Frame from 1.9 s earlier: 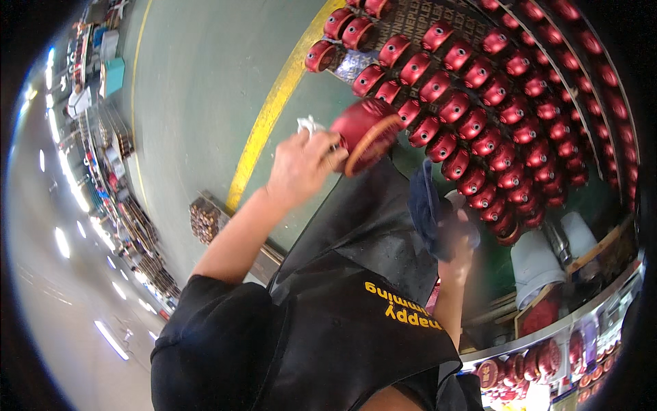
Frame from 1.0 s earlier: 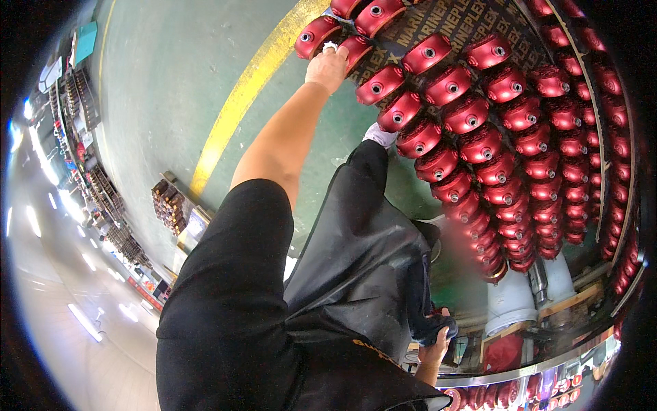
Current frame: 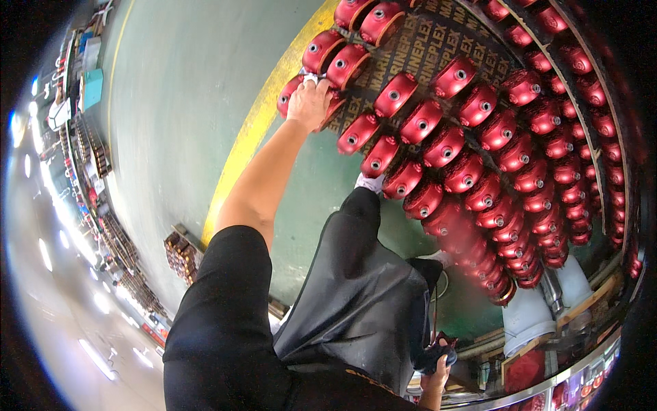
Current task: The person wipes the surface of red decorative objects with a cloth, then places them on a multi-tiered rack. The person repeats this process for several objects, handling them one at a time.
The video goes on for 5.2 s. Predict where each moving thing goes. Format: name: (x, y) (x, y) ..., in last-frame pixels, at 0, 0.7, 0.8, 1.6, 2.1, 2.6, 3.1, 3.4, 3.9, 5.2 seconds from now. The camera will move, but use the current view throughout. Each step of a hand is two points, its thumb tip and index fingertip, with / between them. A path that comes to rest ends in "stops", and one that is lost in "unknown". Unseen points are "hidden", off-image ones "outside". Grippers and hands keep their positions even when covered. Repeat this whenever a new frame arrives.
dark blue cloth: (429, 344) (407, 336) (407, 336) (417, 333) (415, 334) (417, 333) (419, 333) (420, 334) (420, 333) (416, 356)
left hand: (331, 95)/(326, 82) (382, 16)/(374, 9) (382, 14)/(374, 7) (347, 62)/(338, 57) (326, 51)/(320, 42) (316, 49)/(309, 42) (348, 67)/(342, 57) (350, 64)/(345, 57) (321, 47)/(310, 40) (409, 205)/(420, 181)
right hand: (446, 357)/(441, 343) (427, 351)/(421, 339) (428, 351)/(422, 339) (437, 351)/(431, 338) (436, 350)/(430, 337) (439, 349)/(433, 338) (440, 349)/(434, 337) (441, 351)/(435, 338) (439, 349)/(434, 338) (432, 370)/(425, 355)

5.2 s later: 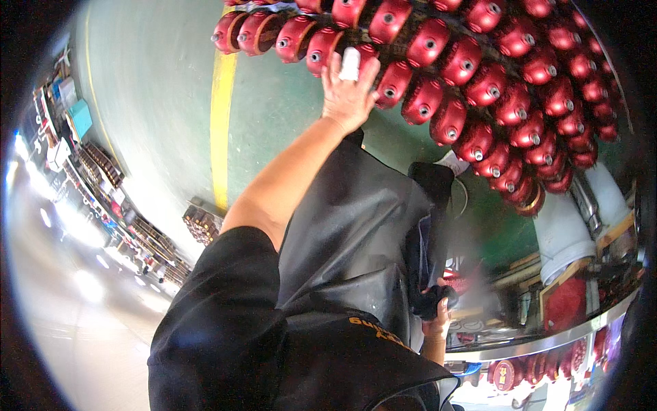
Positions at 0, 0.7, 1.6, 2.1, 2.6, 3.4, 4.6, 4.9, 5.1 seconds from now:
dark blue cloth: (426, 283) (428, 303) (436, 305) (430, 279) (386, 250) (378, 237) (392, 241) stops
left hand: (374, 93)/(374, 61) (443, 169)/(460, 147) (490, 211)/(504, 201) (433, 172)/(434, 163) (290, 54)/(289, 53) (328, 65)/(325, 62) (295, 52)/(292, 47) (301, 49)/(293, 46) (258, 38)/(251, 33)
right hand: (446, 301)/(440, 282) (445, 313)/(433, 289) (450, 317)/(439, 290) (459, 299)/(450, 277) (428, 259)/(395, 252) (424, 246)/(393, 241) (436, 249)/(405, 244) (436, 248)/(406, 242) (438, 247)/(410, 243)

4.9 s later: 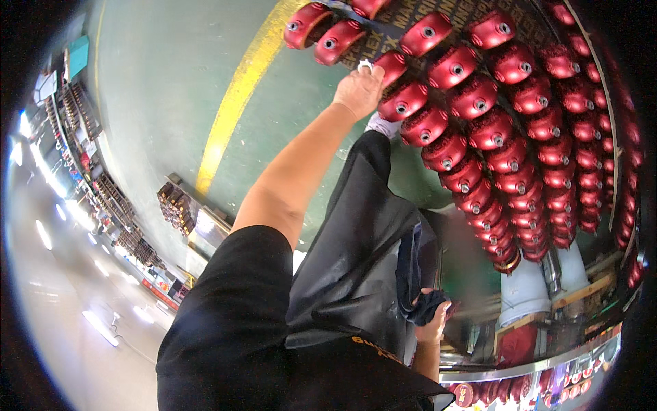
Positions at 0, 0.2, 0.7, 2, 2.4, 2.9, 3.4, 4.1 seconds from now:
dark blue cloth: (416, 288) (417, 287) (418, 281) (420, 283) (416, 287) (442, 343) (443, 364) (498, 385)
left hand: (382, 84)/(375, 76) (344, 52)/(338, 41) (304, 23)/(296, 19) (322, 48)/(319, 37) (343, 50)/(336, 33) (541, 342)/(543, 339) (513, 398)/(520, 398) (533, 409)/(540, 401)
right hand: (453, 302)/(426, 291) (454, 302)/(430, 292) (457, 296)/(429, 290) (456, 302)/(429, 293) (442, 302)/(419, 294) (455, 351)/(440, 341) (443, 370)/(446, 357) (500, 393)/(506, 373)

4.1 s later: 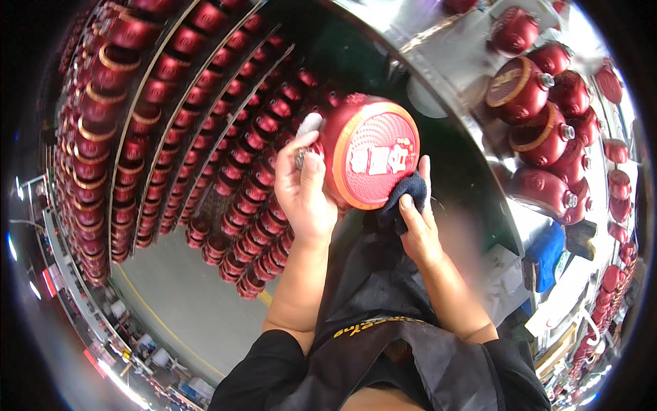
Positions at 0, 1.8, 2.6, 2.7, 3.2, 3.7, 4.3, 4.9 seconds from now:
dark blue cloth: (402, 201) (298, 294) (323, 284) (327, 283) (315, 289) (369, 281) (426, 267) (448, 179)
round red bottle with gold rim: (368, 152) (234, 308) (255, 273) stops
round red bottle with gold rim: (459, 4) (459, 4) (459, 4) (459, 4) (459, 4) (459, 4) outside (402, 63)
left hand: (308, 155)/(311, 133) (243, 314)/(239, 315) (259, 279)/(256, 277) (262, 277)/(259, 276) (256, 270)/(248, 267) (314, 84)/(315, 79) outside (348, 16)/(356, 11)
right hand: (406, 197)/(422, 162) (285, 285)/(297, 274) (308, 275)/(324, 267) (312, 272)/(327, 265) (312, 285)/(322, 279) (385, 273)/(373, 268) (454, 260)/(427, 248) (477, 198)/(462, 159)

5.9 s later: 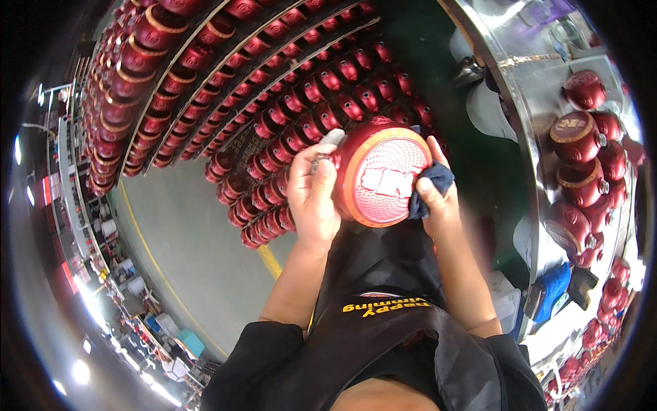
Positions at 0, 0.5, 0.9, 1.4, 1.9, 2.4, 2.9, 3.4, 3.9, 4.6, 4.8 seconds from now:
dark blue cloth: (433, 187) (387, 193) (322, 213) (288, 225) (342, 263) (358, 278) (344, 269) (358, 262) (448, 263) (486, 248) (498, 221)
round red bottle with gold rim: (380, 173) (331, 195) (274, 220) (222, 234) (209, 175) (229, 157) (229, 153) (229, 153) hidden hidden hidden
round red bottle with gold rim: (585, 90) (585, 90) (585, 90) (585, 90) (585, 90) (585, 90) (585, 90) (585, 90) (591, 97) (552, 54) (518, 55)
left hand: (322, 161)/(328, 146) (296, 199)/(290, 186) (248, 222)/(243, 219) (225, 245)/(215, 240) (209, 172)/(204, 171) (224, 153)/(219, 152) (224, 155)/(218, 152) (305, 137)/(307, 133) (607, 90)/(602, 77) (562, 22)/(560, 21) outside/(519, 5)
right hand: (419, 176)/(430, 138) (372, 179)/(376, 159) (315, 198)/(311, 197) (284, 211)/(287, 210) (346, 245)/(353, 252) (371, 258)/(371, 268) (354, 253)/(357, 265) (383, 250)/(362, 261) (469, 264)/(451, 259) (503, 254)/(482, 234) (513, 227)/(506, 203)

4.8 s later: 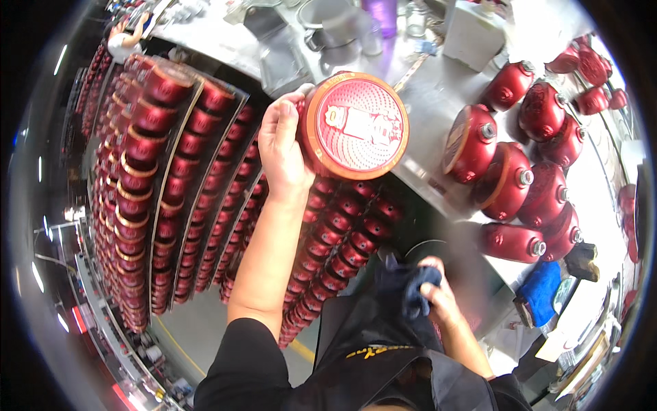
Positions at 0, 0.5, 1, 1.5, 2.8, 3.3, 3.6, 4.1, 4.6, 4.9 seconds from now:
dark blue cloth: (409, 288) (353, 279) (327, 289) (322, 315) (363, 298) (352, 297) (340, 301) (327, 311) (304, 323) (292, 327)
round red bottle with gold rim: (352, 125) (290, 265) (269, 300) (277, 309) (314, 303) (306, 304) (298, 310) (288, 319) (269, 330) (261, 339)
left hand: (282, 104)/(300, 93) (232, 268)/(241, 245) (220, 315)/(225, 293) (230, 321)/(236, 302) (273, 298)/(274, 285) (273, 300)/(269, 294) (267, 308)/(262, 303) (258, 319)/(257, 315) (252, 339)/(247, 336) (250, 352)/(243, 348)
right hand: (422, 288)/(420, 263) (340, 285)/(365, 228) (312, 286)/(318, 253) (312, 314)/(321, 268) (360, 277)/(343, 271) (343, 281)/(331, 278) (329, 286)/(321, 285) (315, 294)/(309, 295) (292, 315)/(295, 303) (279, 325)/(286, 312)

